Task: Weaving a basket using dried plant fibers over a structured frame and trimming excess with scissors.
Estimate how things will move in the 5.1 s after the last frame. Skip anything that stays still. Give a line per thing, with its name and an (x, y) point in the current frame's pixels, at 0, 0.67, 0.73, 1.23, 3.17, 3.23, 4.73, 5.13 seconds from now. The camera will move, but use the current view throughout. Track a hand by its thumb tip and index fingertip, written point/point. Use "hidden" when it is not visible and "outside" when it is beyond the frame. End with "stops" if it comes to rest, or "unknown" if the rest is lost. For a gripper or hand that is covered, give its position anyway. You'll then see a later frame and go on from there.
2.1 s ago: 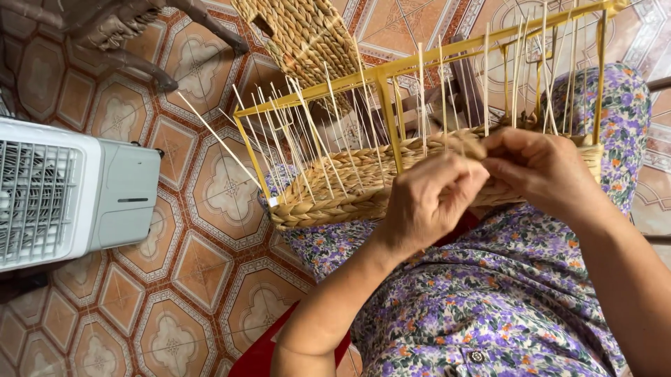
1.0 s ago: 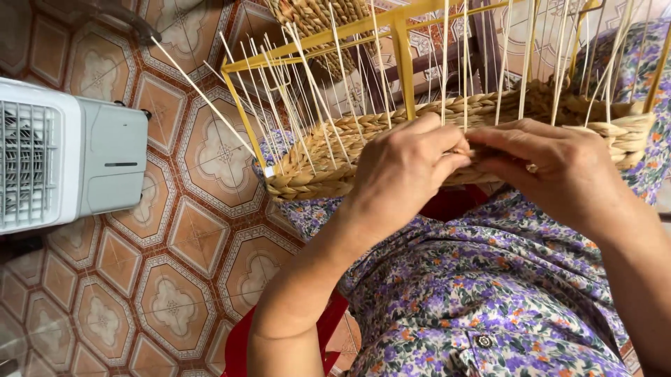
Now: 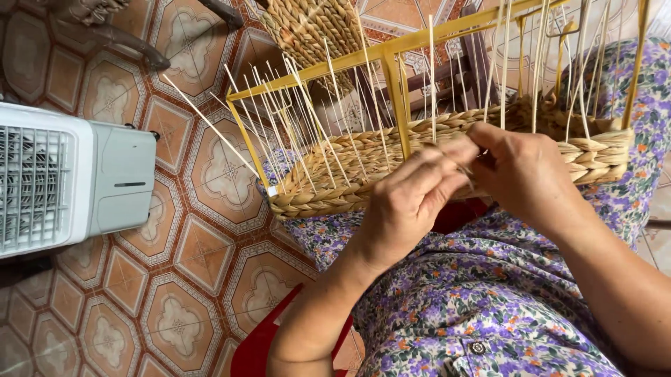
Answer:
partly woven basket on yellow frame: (435, 131) (433, 121) (431, 121) (453, 119) (431, 115) stops
long dried fiber strand: hidden hidden hidden hidden hidden hidden (426, 237) (415, 273)
left hand: (475, 190)/(479, 166) (404, 177)/(399, 173) (392, 180)/(388, 178) (301, 189)/(287, 181) (304, 197)/(299, 182) (332, 202)/(335, 188) (387, 156)/(445, 134) (421, 184)/(442, 159)
right hand: (461, 161)/(465, 152) (451, 142)/(465, 136) (449, 141)/(466, 133) (447, 144)/(461, 130) unknown

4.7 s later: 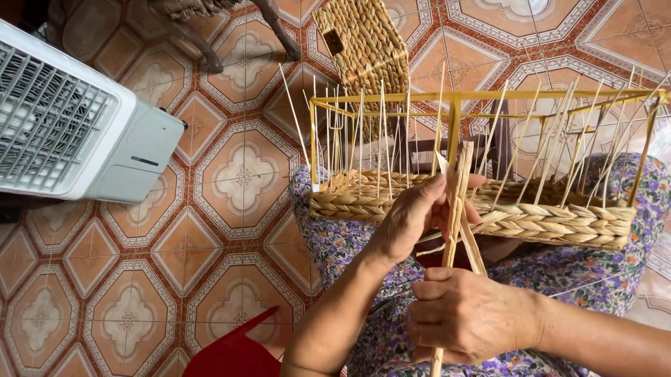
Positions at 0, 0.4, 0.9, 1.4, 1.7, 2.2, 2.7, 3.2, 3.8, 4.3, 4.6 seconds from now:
partly woven basket on yellow frame: (472, 173) (472, 173) (472, 173) (472, 173) (472, 173) (473, 186) stops
long dried fiber strand: (451, 251) (431, 282) (457, 285) (440, 223) (427, 188) (362, 242) (391, 238) (368, 231) (356, 251) (448, 219) (481, 186)
left hand: (441, 184)/(482, 185) (457, 212)/(474, 203) (462, 218)/(478, 222) (446, 232)/(458, 225) (313, 232)/(323, 214) (433, 223)/(434, 197) (496, 221)/(493, 213) (493, 229)/(490, 216) (480, 242)/(484, 218) (466, 204)/(461, 191) (479, 200)/(479, 187)
right hand: (419, 363)/(429, 337) (508, 257)/(500, 210) (495, 213)/(482, 179) (521, 164)/(519, 157) (548, 158)/(553, 157) (458, 217)/(459, 207) (520, 224)/(524, 219) (517, 250)/(528, 250) (506, 201)/(510, 200) (482, 219)/(486, 202) (492, 212)/(496, 205)

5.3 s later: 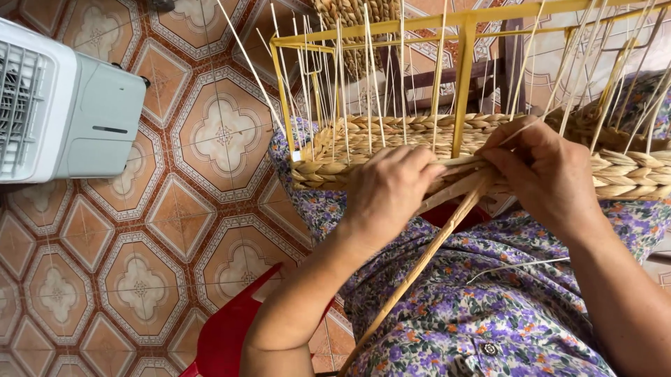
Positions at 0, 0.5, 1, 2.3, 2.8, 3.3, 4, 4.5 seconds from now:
partly woven basket on yellow frame: (477, 128) (479, 130) (477, 131) hidden hidden hidden (450, 154) (387, 154)
long dried fiber strand: (425, 260) (458, 190) (334, 218) hidden hidden hidden (357, 179) hidden
left hand: (439, 168)/(428, 166) (478, 205)/(451, 178) (466, 187)/(464, 157) (264, 259)/(266, 254) (262, 291)/(271, 282) (200, 266)/(203, 258) (400, 192)/(403, 176) (333, 205)/(331, 191)

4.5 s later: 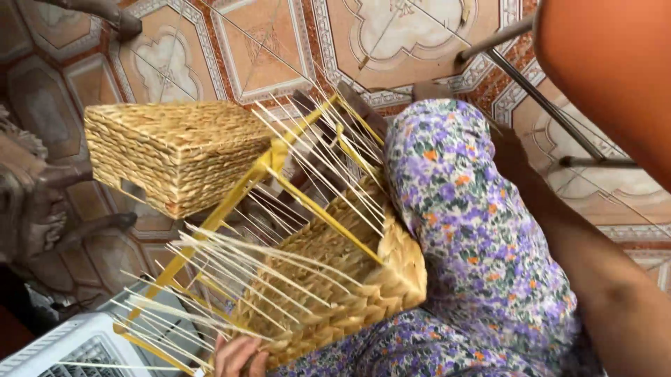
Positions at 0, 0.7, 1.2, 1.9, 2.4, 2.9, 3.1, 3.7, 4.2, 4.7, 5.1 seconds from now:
partly woven basket on yellow frame: (294, 262) (299, 244) (241, 306) (255, 353) (255, 353) (255, 353) (255, 353) (245, 348) (254, 332) (248, 345) (256, 337)
long dried fiber strand: hidden hidden hidden outside outside outside outside (299, 342) (220, 345) (232, 373) outside
left hand: (265, 350)/(253, 343) (285, 328)/(273, 318) outside outside outside outside outside outside (280, 375)/(276, 365) outside outside

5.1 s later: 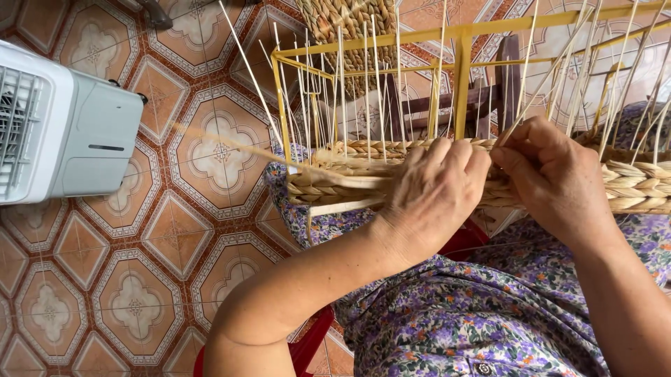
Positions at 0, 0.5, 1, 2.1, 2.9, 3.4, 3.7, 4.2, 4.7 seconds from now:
partly woven basket on yellow frame: (477, 136) (477, 135) (479, 139) (484, 135) (466, 140) (473, 139) (479, 138) (490, 136) (495, 135)
long dried fiber strand: (315, 171) (308, 133) (418, 47) hidden hidden hidden hidden hidden hidden
long dried fiber strand: (351, 205) (334, 163) (397, 64) (472, 66) (404, 112) (310, 216) (331, 205) (331, 201) (303, 228)
left hand: (465, 171)/(469, 161) (441, 163)/(440, 156) (475, 225)/(466, 208) (435, 150)/(437, 144) (360, 169)/(370, 171) (308, 191)/(322, 183) (291, 260)/(298, 262) (451, 188)/(458, 168) (449, 171)/(438, 172)
right hand: (500, 153)/(506, 151) (474, 184)/(473, 159) (475, 162)/(481, 155) (476, 161)/(482, 142) (663, 152)/(649, 146) unknown

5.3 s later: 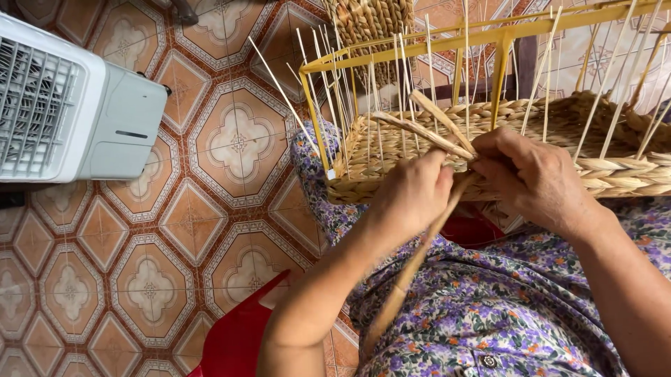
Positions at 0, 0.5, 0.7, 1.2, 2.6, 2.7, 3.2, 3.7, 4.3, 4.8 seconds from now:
long dried fiber strand: (411, 272) (403, 289) (403, 294) (396, 295) (362, 109) (359, 96) (498, 240) (331, 178) (336, 178) (338, 186)
left hand: (451, 164)/(445, 166) (485, 200)/(473, 177) (485, 213)/(478, 163) (464, 199)/(439, 156) (423, 160)/(423, 158) (456, 218)/(434, 185) (435, 159)/(463, 152) (412, 176)/(403, 172) (423, 184)/(413, 180) (437, 196)/(426, 195)
right hand: (480, 164)/(481, 149) (482, 161)/(486, 157) (470, 167)/(469, 158) (471, 157)/(478, 151) (454, 180)/(447, 166) (453, 172)/(452, 158) (463, 154)/(463, 145) (453, 154)/(457, 144) stops

